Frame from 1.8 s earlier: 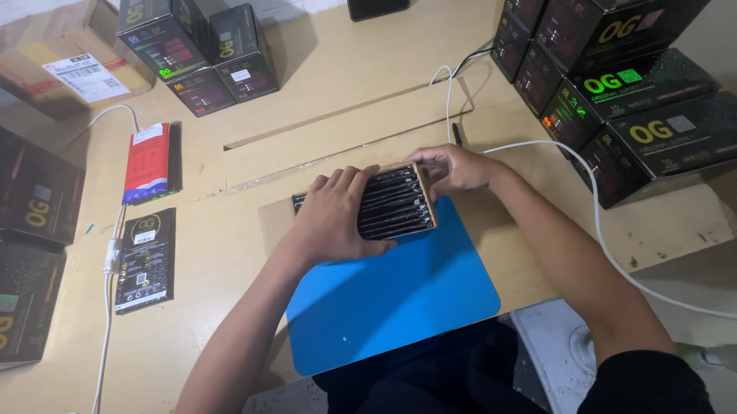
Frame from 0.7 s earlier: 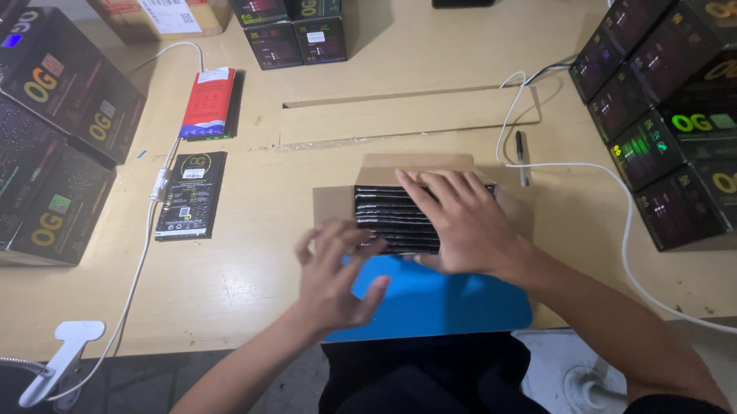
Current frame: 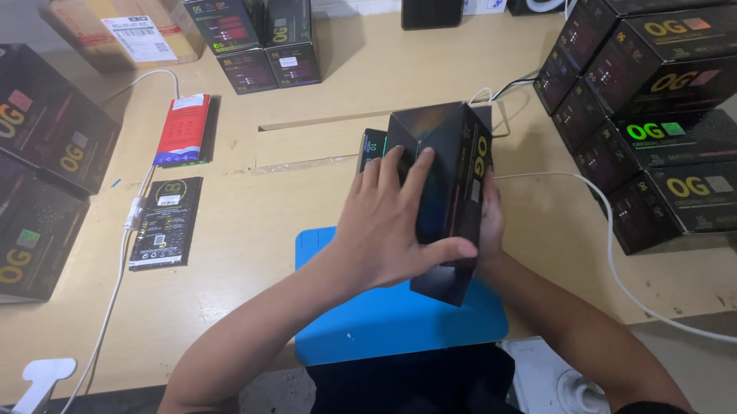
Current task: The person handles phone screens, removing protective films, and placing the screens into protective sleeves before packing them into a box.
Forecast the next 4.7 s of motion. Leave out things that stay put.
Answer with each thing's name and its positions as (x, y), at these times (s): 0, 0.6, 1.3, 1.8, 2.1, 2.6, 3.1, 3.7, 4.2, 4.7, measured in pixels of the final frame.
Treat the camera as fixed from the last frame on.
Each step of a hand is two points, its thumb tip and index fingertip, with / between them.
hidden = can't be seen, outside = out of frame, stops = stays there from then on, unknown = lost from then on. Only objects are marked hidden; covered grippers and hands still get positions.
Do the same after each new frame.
black OG cardboard box: (440, 190) (447, 183) (453, 177) (456, 175) (449, 174) (452, 170) (430, 159) (324, 141) (345, 159) (358, 161)
stack of screens in black sleeves: hidden hidden hidden hidden hidden hidden (459, 217) (461, 168) (466, 165) (490, 158)
left hand: (473, 251)/(428, 149) (469, 211)/(415, 125) (465, 210)/(419, 116) (470, 219)/(424, 118) (466, 210)/(421, 126) (455, 199)/(416, 123) (426, 176)/(377, 111) (274, 166)/(286, 167) (308, 205)/(324, 169) (366, 220)/(346, 200)
right hand: (496, 170)/(441, 154) (506, 176)/(446, 152) (496, 169)/(462, 149) (496, 159)/(461, 146) (488, 157)/(453, 149) (490, 156)/(455, 153) (476, 157)/(436, 152) (503, 144)/(460, 145) (502, 145)/(467, 137) (534, 147)/(493, 132)

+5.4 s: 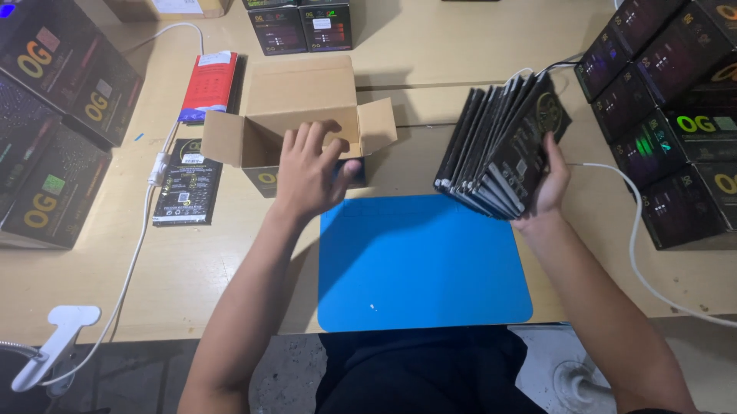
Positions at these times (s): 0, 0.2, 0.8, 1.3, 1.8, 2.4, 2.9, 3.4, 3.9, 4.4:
stack of screens in black sleeves: (501, 147) (479, 155) (450, 181) (464, 196) (475, 169) (457, 112) stops
black OG protective sleeve: hidden hidden hidden hidden hidden (459, 113) (513, 109) (444, 162) (407, 200) (429, 210)
left hand: (360, 162)/(342, 153) (420, 200)/(405, 171) (436, 245)/(403, 149) (431, 261)/(419, 160) (441, 229)/(421, 132) (453, 141)/(420, 131) (320, 184)/(325, 161) (400, 203)/(376, 141) (408, 230)/(404, 155) (421, 239)/(418, 179)
right hand: (549, 122)/(517, 115) (514, 135)/(481, 131) (466, 215)/(456, 168) (467, 244)/(457, 202) (471, 219)/(458, 188) (438, 107)/(443, 134) (507, 108)/(514, 102) (446, 175)/(452, 179) (448, 237)/(452, 193) (456, 193)/(462, 198)

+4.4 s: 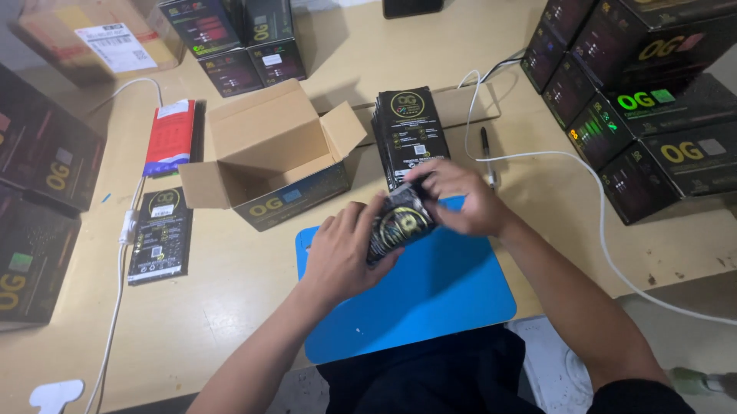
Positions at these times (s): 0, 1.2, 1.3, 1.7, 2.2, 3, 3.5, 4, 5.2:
black OG protective sleeve: (397, 224) (359, 264) stops
phone screen with printed protective film: hidden (381, 180) (385, 178) (400, 198) (340, 147) (360, 185) (353, 181) (379, 231) (385, 199)
left hand: (397, 253)/(383, 196) (348, 207)/(344, 188) (359, 210)/(356, 185) (385, 239)/(387, 214) (339, 203)/(324, 179) (330, 239)/(335, 203) (327, 227)/(333, 206) (349, 235)/(358, 238) (336, 194)/(355, 200)
right hand: (422, 203)/(428, 206) (442, 173)/(445, 173) (443, 168)/(449, 169) (421, 203)/(428, 209) (421, 257)/(424, 254) (446, 225)/(447, 211) (424, 192)/(427, 198) (435, 176)/(436, 193) (444, 178)/(448, 191)

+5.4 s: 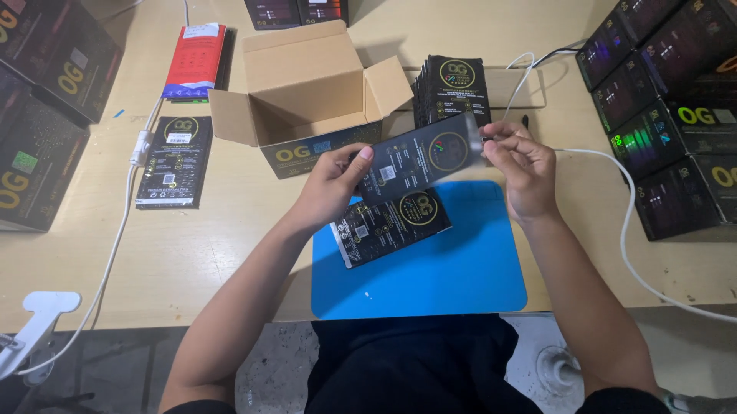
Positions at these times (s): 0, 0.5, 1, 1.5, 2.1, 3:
phone screen with printed protective film: (418, 159) (425, 149) (433, 156) (433, 149) (443, 196) (431, 162)
left hand: (374, 149)/(391, 157) (370, 154)/(397, 158) (387, 163)/(406, 154) (374, 158)/(395, 159) (409, 192)/(418, 187) (417, 192)/(438, 194)
right hand: (488, 145)/(485, 159) (448, 192)/(455, 188) (415, 210)/(401, 185) (506, 136)/(494, 115) (472, 197)/(491, 183) (427, 206)/(428, 189)

